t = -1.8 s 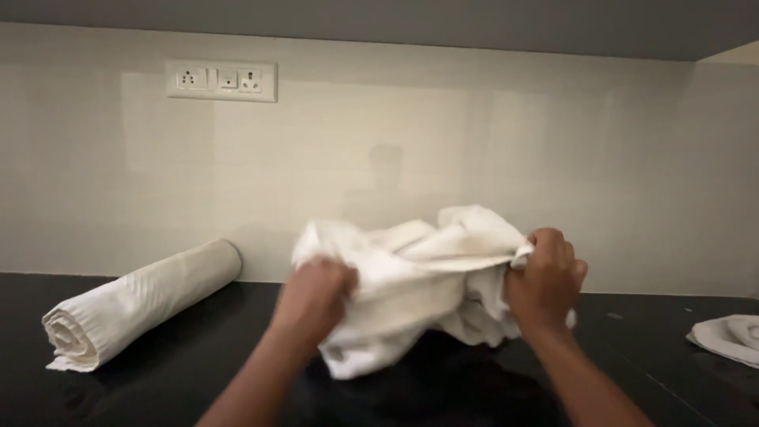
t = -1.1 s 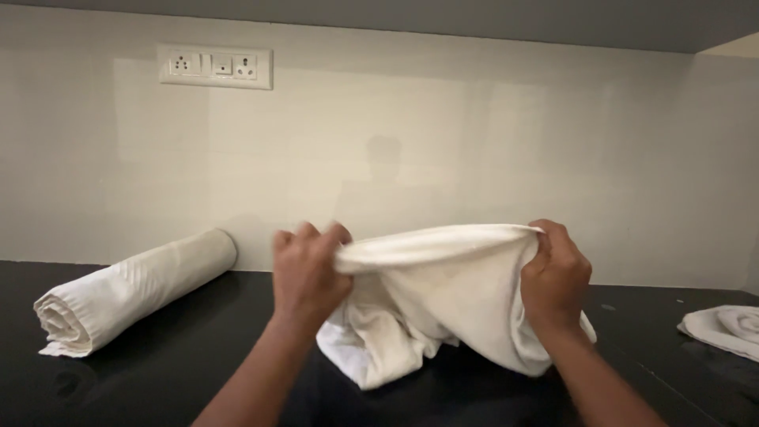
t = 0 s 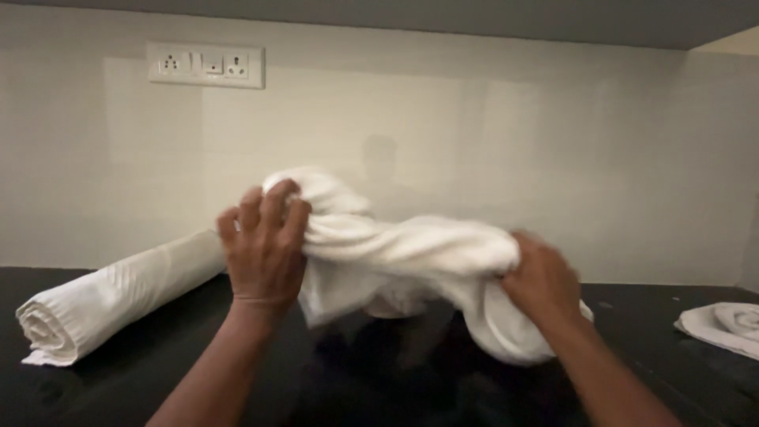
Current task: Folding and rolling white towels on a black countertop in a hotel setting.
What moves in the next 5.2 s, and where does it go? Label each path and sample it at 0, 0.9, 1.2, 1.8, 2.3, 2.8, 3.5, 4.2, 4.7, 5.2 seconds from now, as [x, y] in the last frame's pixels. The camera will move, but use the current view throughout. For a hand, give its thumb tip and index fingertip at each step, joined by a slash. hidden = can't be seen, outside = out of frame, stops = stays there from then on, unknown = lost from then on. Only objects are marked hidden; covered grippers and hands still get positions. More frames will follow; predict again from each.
large white towel: [409, 255] [405, 303] [403, 334] [414, 371] [416, 385] [424, 375] [422, 352] [425, 316] [434, 351] [434, 360]
left hand: [288, 240]/[301, 215] [271, 282]/[267, 256] [330, 319]/[296, 284] [332, 297]/[321, 354] [298, 356]/[301, 316] [292, 308]/[283, 287] [362, 389]/[379, 311] [341, 325]/[351, 312] [369, 311]/[368, 316] [416, 356]/[409, 333]
right hand: [494, 273]/[504, 247] [575, 264]/[574, 241] [517, 303]/[513, 290] [541, 273]/[527, 326] [535, 358]/[523, 330] [528, 309]/[548, 289] [482, 389]/[472, 356] [490, 309]/[493, 284] [495, 369]/[503, 359] [487, 334]/[445, 323]

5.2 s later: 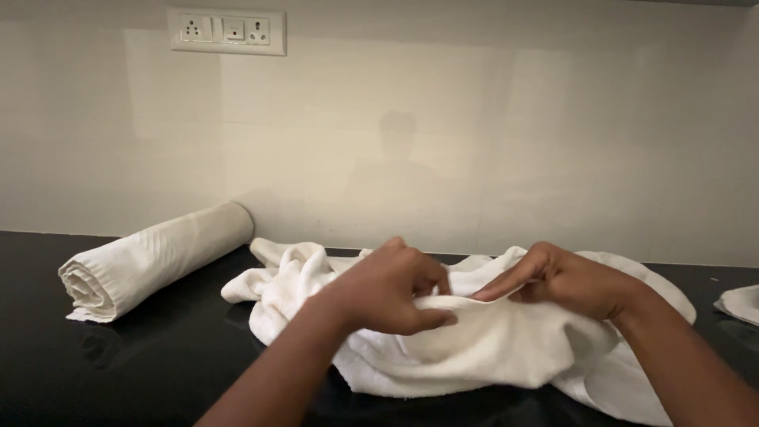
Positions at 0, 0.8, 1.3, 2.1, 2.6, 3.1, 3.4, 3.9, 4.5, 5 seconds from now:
large white towel: [463, 330] [453, 329] [429, 329] [435, 323] [435, 338] [434, 339] [433, 341] [430, 335] [429, 342] [428, 342]
left hand: [445, 325]/[438, 302] [323, 236]/[326, 242] [338, 322]/[305, 312] [338, 294]/[303, 271] [345, 283]/[320, 278] [298, 290]/[266, 290] [316, 295]/[302, 313] [313, 287]/[283, 274] [324, 274]/[297, 271] [303, 291]/[261, 289]
right hand: [518, 306]/[474, 293] [542, 316]/[536, 345] [473, 311]/[472, 255] [459, 341]/[456, 296] [475, 315]/[535, 329] [473, 293]/[510, 293] [504, 279]/[529, 284] [511, 302]/[519, 283] [501, 287]/[520, 271] [500, 293]/[530, 297]

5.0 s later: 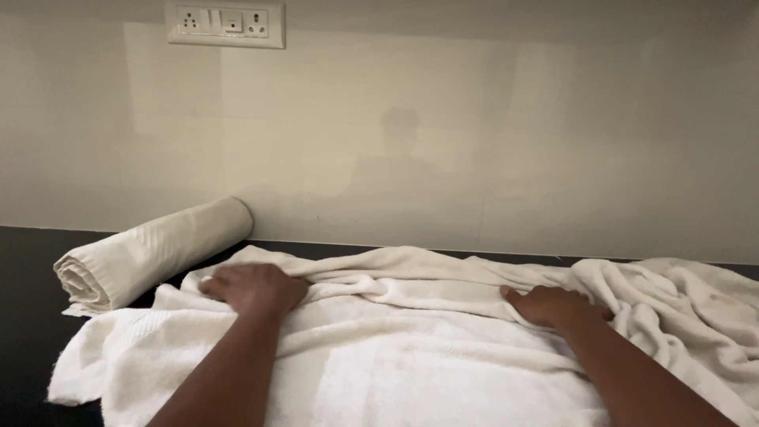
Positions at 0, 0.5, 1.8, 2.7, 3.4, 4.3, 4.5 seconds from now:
large white towel: [427, 338] [425, 336] [427, 317] [340, 302] [326, 294] [316, 293] [341, 296]
rolled white towel: [153, 253] [153, 253] [153, 253] [153, 253] [121, 259] [22, 247] [38, 242]
left hand: [300, 286]/[258, 284] [345, 290]/[331, 267] [353, 297]/[343, 284] [109, 267]/[19, 280] [66, 280]/[39, 288] outside [156, 297]/[127, 310]
right hand: [500, 288]/[531, 293] [465, 305]/[490, 293] [452, 309]/[465, 286] [128, 276]/[166, 266] [147, 303]/[175, 304] [143, 311]/[187, 310] [151, 280]/[180, 287]

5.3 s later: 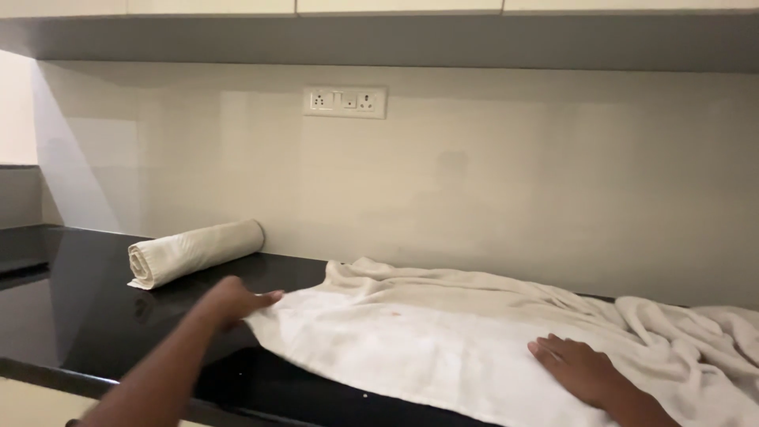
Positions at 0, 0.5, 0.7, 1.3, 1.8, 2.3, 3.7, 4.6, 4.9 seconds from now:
large white towel: [510, 344] [508, 346] [494, 349] [492, 354] [491, 358] [461, 354] [469, 355] [464, 360] [462, 363]
left hand: [279, 297]/[239, 309] [253, 322]/[253, 300] [319, 331]/[322, 307] [322, 331]/[302, 308] [306, 290]/[300, 286] [335, 306]/[331, 294] [328, 305]/[327, 297] [320, 291]/[312, 283] [321, 299]/[303, 288]
right hand: [535, 352]/[545, 342] [517, 357]/[537, 338] [519, 349]/[546, 344] [513, 366]/[546, 348] [480, 319]/[525, 329] [497, 314]/[504, 314] [515, 325]/[514, 322] [501, 314]/[514, 322] [522, 323]/[522, 316]

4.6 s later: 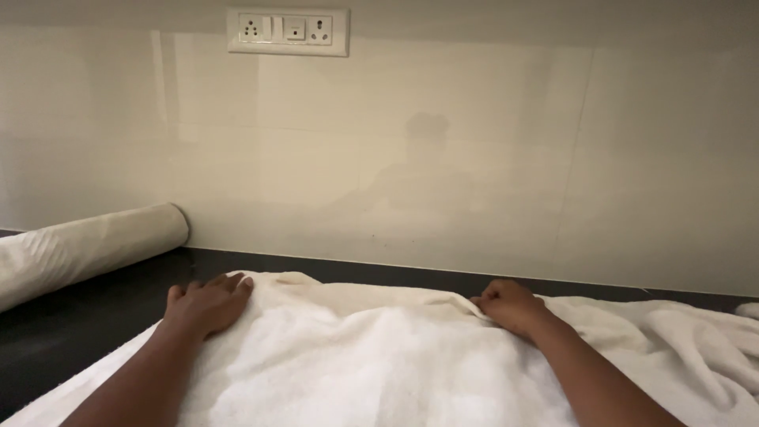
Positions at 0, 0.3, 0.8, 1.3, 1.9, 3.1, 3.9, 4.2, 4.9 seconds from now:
large white towel: [427, 362] [425, 365] [425, 364] [424, 380] [417, 366] [421, 359] [421, 358] [411, 346] [389, 349]
left hand: [243, 282]/[237, 271] [244, 293]/[225, 279] [237, 303]/[223, 290] [229, 286]/[237, 240] [250, 276]/[235, 287] [270, 308]/[264, 275] [211, 313]/[212, 297] [233, 300]/[216, 280] [230, 312]/[229, 287]
right hand: [473, 303]/[488, 311] [497, 313]/[497, 303] [502, 266]/[514, 295] [508, 369]/[492, 354] [494, 301]/[504, 302] [464, 314]/[491, 292] [439, 325]/[470, 312] [449, 310]/[472, 295] [447, 321]/[478, 296]

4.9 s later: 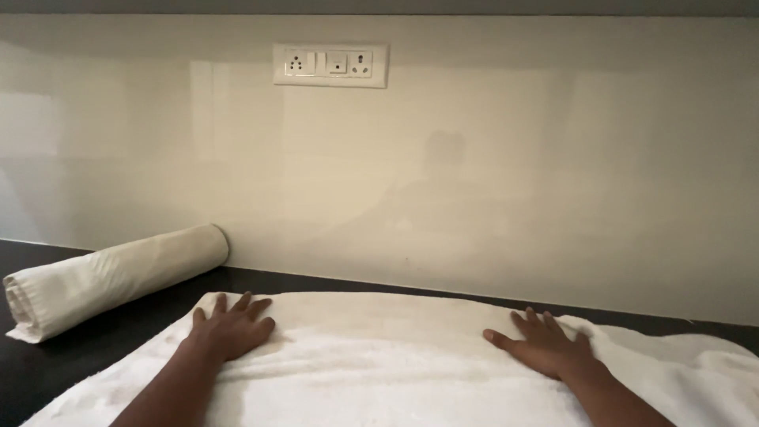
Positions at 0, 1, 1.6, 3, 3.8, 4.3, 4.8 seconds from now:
large white towel: [427, 368] [432, 379] [433, 382] [411, 375] [388, 359] [431, 367] [446, 371]
left hand: [268, 327]/[266, 301] [226, 285]/[207, 275] [268, 298]/[270, 284] [277, 316]/[263, 297] [262, 304]/[248, 286] [283, 319]/[272, 315] [583, 399]/[573, 379]
right hand: [487, 340]/[518, 314] [499, 330]/[520, 320] [499, 331]/[516, 318] [524, 327]/[530, 315] [500, 314]/[526, 298] [648, 365]/[664, 363] outside

